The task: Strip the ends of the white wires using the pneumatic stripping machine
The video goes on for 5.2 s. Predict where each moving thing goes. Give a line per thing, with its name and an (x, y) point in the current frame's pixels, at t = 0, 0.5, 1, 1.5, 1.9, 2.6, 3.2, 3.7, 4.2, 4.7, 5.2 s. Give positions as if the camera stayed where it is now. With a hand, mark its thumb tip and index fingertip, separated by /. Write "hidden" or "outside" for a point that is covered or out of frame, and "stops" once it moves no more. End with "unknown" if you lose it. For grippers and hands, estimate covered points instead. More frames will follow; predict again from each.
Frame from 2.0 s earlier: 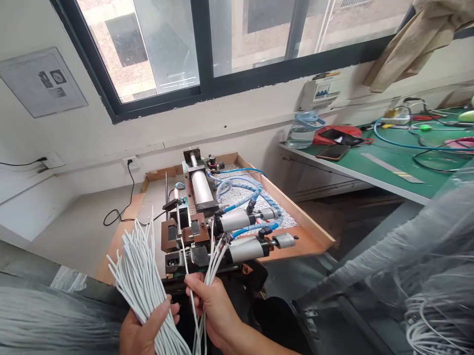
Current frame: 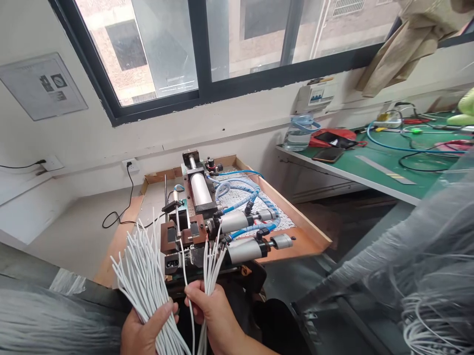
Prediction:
large bundle of white wires: (150, 296) (151, 295) (149, 293) (151, 296) (146, 293) (143, 290) (150, 288) (143, 285) (155, 290) (139, 289) (133, 294)
small bunch of stripped white wires: (209, 283) (198, 284) (207, 280) (206, 284) (210, 284) (204, 279) (195, 287) (209, 279) (203, 287) (207, 278) (204, 283)
left hand: (169, 299)/(165, 297) (174, 300)/(168, 294) (170, 298)/(165, 294) (173, 301)/(167, 294) (168, 300)/(161, 297) (162, 292)/(158, 289) (170, 291)/(164, 278) (165, 288)/(158, 283) (176, 300)/(171, 289) (162, 295)/(156, 293) (159, 299)/(152, 294)
right hand: (186, 285)/(190, 297) (176, 291)/(179, 301) (187, 282)/(190, 294) (184, 286)/(186, 294) (187, 291)/(191, 302) (185, 276)/(181, 284) (173, 301)/(173, 296) (187, 281)/(185, 288) (181, 291)/(183, 297) (186, 275)/(187, 284) (185, 283)/(181, 291)

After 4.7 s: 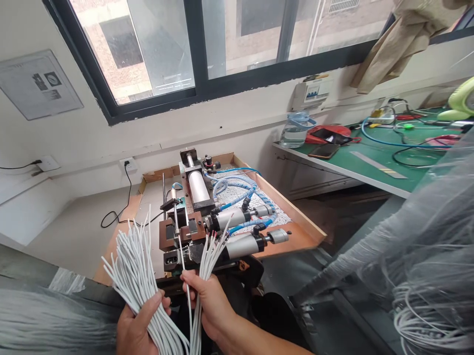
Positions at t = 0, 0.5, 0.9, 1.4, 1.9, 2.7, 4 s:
large bundle of white wires: (139, 286) (133, 290) (132, 312) (136, 348) (138, 341) (153, 322) (162, 324)
small bunch of stripped white wires: (205, 273) (202, 278) (201, 314) outside (190, 345) (189, 331) (191, 342)
left hand: (161, 291)/(155, 290) (158, 295)/(151, 290) (157, 318)/(150, 306) outside/(160, 335) (169, 348)/(167, 324) (178, 329)/(173, 313) (183, 331)/(176, 323)
right hand: (184, 271)/(186, 280) (183, 279)/(180, 287) (184, 330)/(183, 349) outside (191, 351)/outside (190, 334)/outside (193, 335)/outside

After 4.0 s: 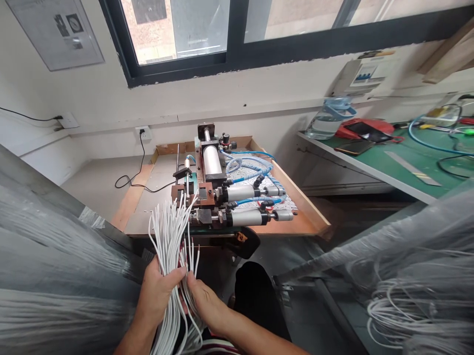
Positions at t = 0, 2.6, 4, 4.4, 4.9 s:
large bundle of white wires: (170, 258) (143, 248) (158, 260) (155, 258) (154, 257)
small bunch of stripped white wires: (190, 276) (215, 254) (198, 322) stops
left hand: (187, 265)/(180, 261) (165, 253)/(157, 247) (179, 265)/(171, 257) (175, 262)/(170, 257) (172, 260)/(167, 255)
right hand: (194, 271)/(186, 310) (212, 243)/(200, 241) (179, 280)/(180, 280) (180, 276)/(180, 283) (183, 273)/(179, 282)

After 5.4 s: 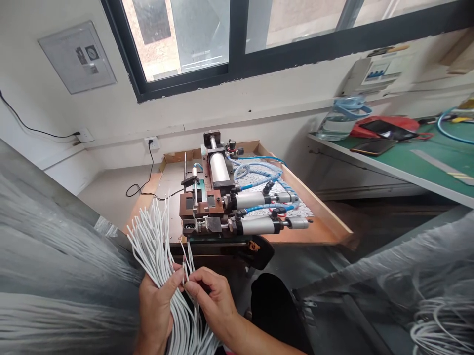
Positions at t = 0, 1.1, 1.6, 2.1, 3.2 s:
large bundle of white wires: (159, 268) (162, 267) (170, 266) (171, 271) (184, 284)
red-handled wire cutters: hidden hidden hidden (291, 232) (242, 302)
left hand: (179, 270)/(174, 265) (184, 271)/(179, 264) (188, 273)/(183, 264) (188, 278)/(185, 266) (202, 295)/(199, 282)
right hand: (189, 282)/(187, 290) (258, 239)/(254, 245) unknown

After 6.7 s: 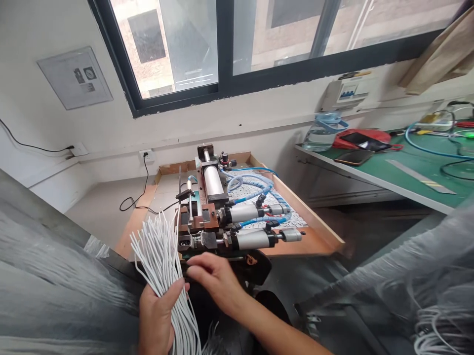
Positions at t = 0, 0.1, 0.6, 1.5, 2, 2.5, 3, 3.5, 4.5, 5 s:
large bundle of white wires: (164, 276) (165, 275) (154, 267) (160, 267) (155, 265) (154, 267) (160, 274) (158, 276) (160, 278) (156, 274)
left hand: (182, 277)/(176, 269) (183, 278)/(177, 269) (173, 267)/(167, 266) (179, 270)/(175, 268) (174, 267)/(168, 263) (172, 268)/(168, 263) (182, 276)/(177, 273) (180, 278)/(174, 277) (180, 279)/(174, 277) (176, 276)/(170, 272)
right hand: (197, 264)/(192, 270) (183, 269)/(181, 278) (198, 252)/(192, 260) (192, 256)/(187, 267) (195, 252)/(192, 263) (192, 284)/(189, 300) (194, 290)/(197, 340) (191, 298)/(190, 310) (187, 301)/(190, 324) (194, 286)/(197, 293)

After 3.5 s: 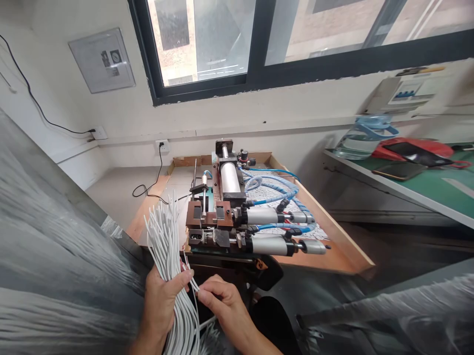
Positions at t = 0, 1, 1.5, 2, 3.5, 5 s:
large bundle of white wires: (168, 264) (169, 266) (166, 262) (158, 251) (156, 274) (158, 247)
left hand: (190, 269)/(183, 267) (190, 271)/(183, 268) (185, 266)/(179, 262) (181, 257)/(168, 250) (171, 274)/(161, 272) (183, 251)/(176, 254)
right hand: (199, 290)/(196, 302) (195, 292)/(195, 315) (203, 280)/(204, 287) (207, 243)/(208, 248) (207, 320)/(219, 353) (208, 247)/(202, 262)

